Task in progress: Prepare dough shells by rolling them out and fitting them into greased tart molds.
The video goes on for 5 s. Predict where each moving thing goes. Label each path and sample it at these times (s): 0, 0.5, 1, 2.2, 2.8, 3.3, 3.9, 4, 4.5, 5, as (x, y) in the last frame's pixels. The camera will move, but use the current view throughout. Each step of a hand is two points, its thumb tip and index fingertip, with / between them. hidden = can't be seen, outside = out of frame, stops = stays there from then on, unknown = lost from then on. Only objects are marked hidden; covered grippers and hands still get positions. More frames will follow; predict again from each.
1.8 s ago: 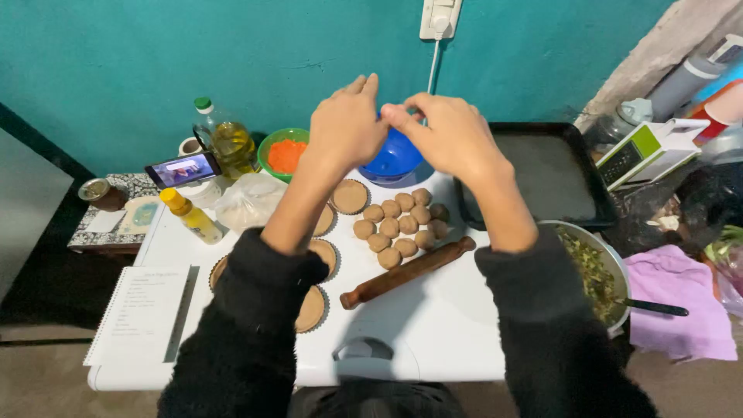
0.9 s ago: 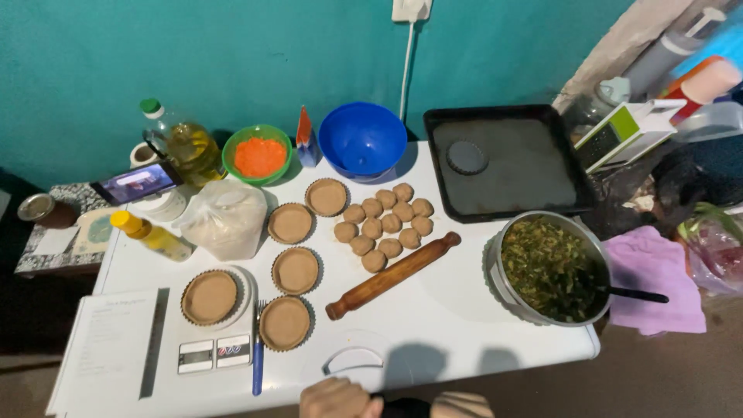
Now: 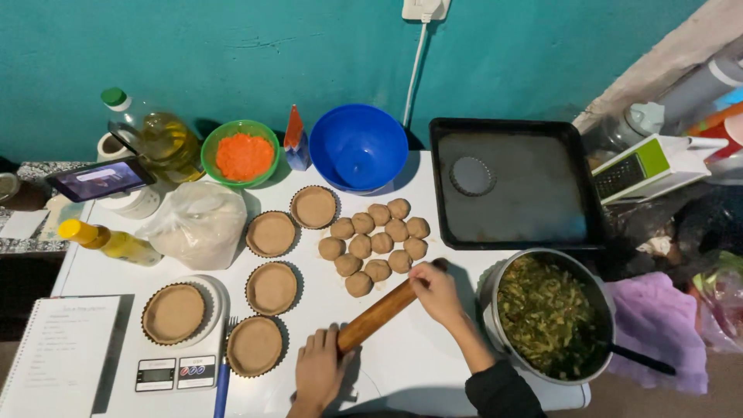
wooden rolling pin: (381, 313) (314, 338) (309, 331) (312, 317) (309, 326) stops
dark fluted tart mold: (471, 175) (471, 175) (471, 175) (475, 172) (388, 311) (376, 335) (385, 333) (402, 331) (434, 303) (446, 350)
dark fluted tart mold: hidden hidden hidden hidden hidden hidden (362, 337) (369, 336) (374, 331) (381, 339)
left hand: (350, 355)/(333, 324) (318, 400)/(298, 386) (317, 385)/(298, 379) (321, 363)/(293, 351) (342, 346)/(344, 331) (350, 358)/(346, 334) (360, 365)/(358, 337) (367, 366)/(366, 338) (357, 373)/(363, 365) (376, 388)/(376, 384)
right hand: (412, 278)/(413, 275) (354, 290)/(362, 259) (354, 299)/(360, 274) (483, 186)/(482, 189) (414, 315)/(420, 313) (399, 337)/(403, 333) (409, 336)/(414, 327) (423, 334)/(426, 326) (455, 313)/(458, 308) (468, 365)/(471, 363)

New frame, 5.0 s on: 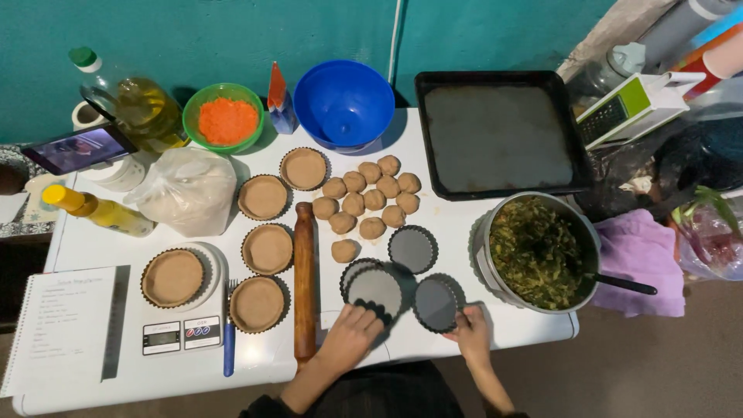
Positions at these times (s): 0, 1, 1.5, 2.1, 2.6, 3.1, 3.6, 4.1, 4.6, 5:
yellow cooking spray can: (101, 212) (108, 211) (63, 238) (237, 307) (237, 305) (262, 296) (409, 333) (488, 410) (456, 388) (442, 380)
small yellow cap: (55, 195) (64, 194) (45, 232) (272, 197) (270, 142) (279, 144) stops
dark fluted tart mold: (376, 295) (403, 327) stops
dark fluted tart mold: (360, 276) (360, 276) (360, 276) (360, 276) (360, 276) (360, 276) (360, 276) (368, 287) (367, 302) (388, 326)
left hand: (373, 336)/(374, 332) (114, 207)/(52, 218) (91, 222)/(35, 226) (252, 304)/(229, 284) (250, 300)/(233, 282) (254, 269)/(258, 257) (344, 313)/(342, 314) (349, 297)/(338, 290) (358, 331)/(350, 306) (372, 353)/(364, 322)
right hand: (459, 313)/(462, 311) (440, 327)/(444, 317) (365, 307)/(365, 302) (243, 195)/(256, 199) (268, 143)/(268, 132) (270, 262)/(271, 228) (420, 298)/(421, 265) (496, 360)/(480, 322) (436, 365)/(460, 329) (417, 367)/(434, 338)

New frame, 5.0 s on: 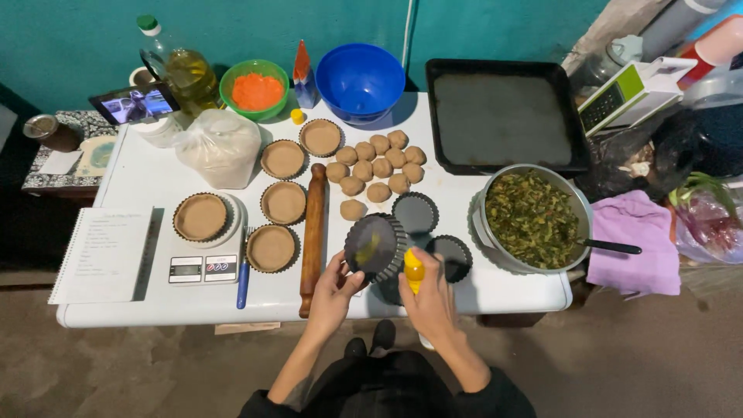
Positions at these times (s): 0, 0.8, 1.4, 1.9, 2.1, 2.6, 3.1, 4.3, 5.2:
yellow cooking spray can: (419, 293) (456, 313) (533, 297) (474, 294) (463, 304) (460, 286) (489, 327) (472, 280) (467, 292)
dark fluted tart mold: (414, 214) (414, 214) (414, 214) (414, 214) (414, 214) (414, 214) (414, 214) (402, 202) (405, 220)
dark fluted tart mold: (395, 286) (395, 286) (403, 276) (412, 245) (418, 236) (417, 243) (393, 281) stops
dark fluted tart mold: (375, 246) (353, 244) (345, 243) stops
left hand: (360, 272)/(356, 248) (341, 256)/(340, 252) (410, 314)/(400, 252) (419, 282)/(397, 217) (424, 275)/(398, 204) (424, 284)/(400, 209) (402, 309)/(375, 255) (388, 213)/(375, 198) (385, 218)/(383, 205)
right hand: (398, 280)/(414, 253) (449, 284)/(466, 252) (566, 261)/(557, 241) (453, 287)/(473, 252) (442, 295)/(456, 262) (443, 289)/(458, 261) (473, 303)/(502, 273) (457, 258)/(480, 230) (455, 269)/(481, 241)

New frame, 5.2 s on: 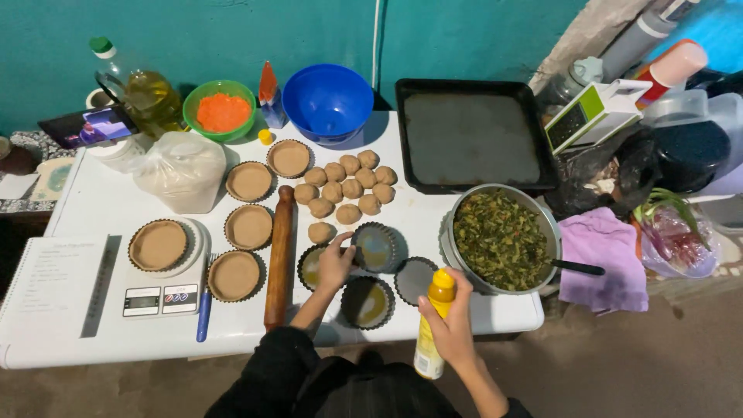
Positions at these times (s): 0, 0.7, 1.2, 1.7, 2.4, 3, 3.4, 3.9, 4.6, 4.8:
yellow cooking spray can: (434, 325) (491, 350) (425, 325) (411, 329) (459, 345) (322, 273) (239, 269) (238, 247) (237, 197) (243, 128)
small yellow cap: (266, 136) (266, 136) (266, 136) (266, 136) (266, 136) (266, 136) (266, 136) (236, 152) (240, 148) (247, 97)
dark fluted tart mold: (417, 280) (416, 284) (381, 253) (364, 260) (416, 291) (409, 292) stops
left hand: (355, 246)/(352, 231) (402, 262)/(400, 256) (360, 258)/(352, 240) (339, 268)/(338, 251) (400, 276)/(400, 273) (312, 282)/(316, 264) (221, 268)/(219, 255) (217, 242)/(211, 233) (216, 204)/(183, 184) (203, 213)/(158, 195)
right hand: (422, 301)/(447, 271) (500, 316)/(519, 297) (410, 305)/(427, 273) (391, 314)/(399, 279) (445, 318)/(477, 282) (328, 208)/(327, 188) (245, 158)/(248, 143) (224, 138)/(221, 134) (209, 162)/(223, 111) (214, 117)/(231, 64)

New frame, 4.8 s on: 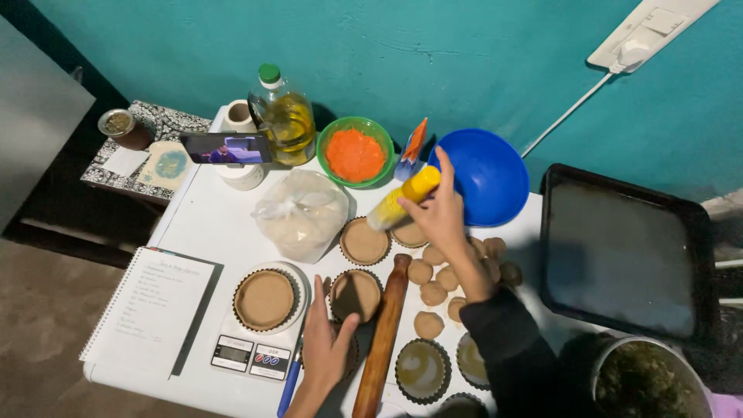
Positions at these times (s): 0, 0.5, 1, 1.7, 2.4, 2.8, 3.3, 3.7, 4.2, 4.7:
yellow cooking spray can: (403, 200) (402, 170) stops
small yellow cap: (428, 178) (412, 150) stops
dark fluted tart mold: (478, 359) (478, 359) (485, 361) (489, 338) (462, 367) (572, 272) (561, 276) stops
dark fluted tart mold: (462, 408) (462, 408) (462, 408) (462, 408) (462, 408) (462, 408) (462, 408) outside (452, 409) (457, 393)
dark fluted tart mold: (423, 370) (423, 370) (430, 376) (416, 384) (285, 263) (392, 331) (520, 324) (577, 228) (562, 226) (562, 226)
left hand: (361, 318)/(315, 279) (345, 348)/(329, 318) outside/(431, 357) outside/(401, 362) (317, 294)/(247, 265) (426, 372)/(369, 307) (548, 372)/(518, 297) outside/(499, 371) outside/(476, 379) outside/(477, 356)
right hand: (398, 204)/(438, 151) (398, 180)/(434, 130) (480, 388)/(513, 332) (488, 389)/(524, 322) (460, 415)/(491, 341) (558, 285)/(624, 264) (547, 301)/(527, 293) (611, 233)/(595, 228) (584, 345)/(571, 331) (522, 409)/(516, 394)

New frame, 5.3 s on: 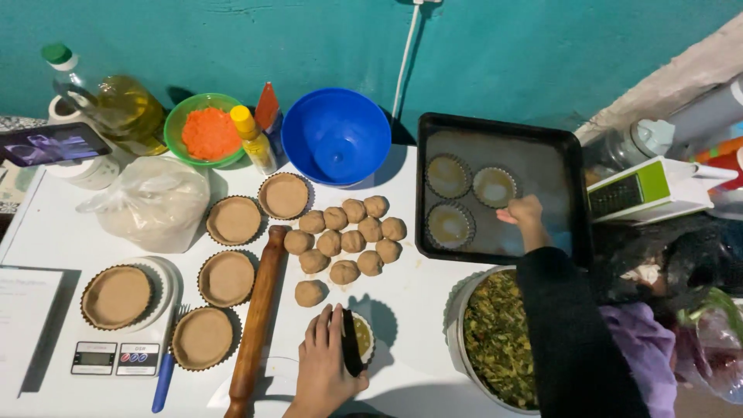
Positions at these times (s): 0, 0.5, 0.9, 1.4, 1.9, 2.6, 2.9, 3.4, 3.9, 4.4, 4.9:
wooden rolling pin: (257, 325) (257, 325) (257, 325) (257, 325) (257, 325) (247, 312) (236, 320) (268, 337) (320, 372) (326, 342) (324, 348)
dark fluted tart mold: (354, 340) (418, 281) (503, 209) (491, 230) stops
brown dough ball: (310, 293) (310, 293) (310, 293) (310, 293) (302, 284) (339, 353) (345, 347) stops
left hand: (362, 375)/(336, 302) (420, 320)/(397, 248) (385, 368)/(375, 315) (351, 389)/(347, 361) (302, 406)/(301, 373) (251, 373)/(219, 354) (230, 393)/(209, 374) (234, 415)/(218, 382) (274, 393)/(280, 360) (298, 331)/(282, 299) (300, 334)/(278, 303)
right hand: (511, 202)/(512, 201) (436, 259)/(425, 254) (529, 205)/(511, 209) (513, 205)/(521, 214) (299, 297)/(280, 288) (323, 367)/(337, 340) (306, 406)/(325, 356) (331, 398)/(343, 354) (377, 375)/(375, 349) (358, 327)/(372, 291) (364, 343)/(382, 308)

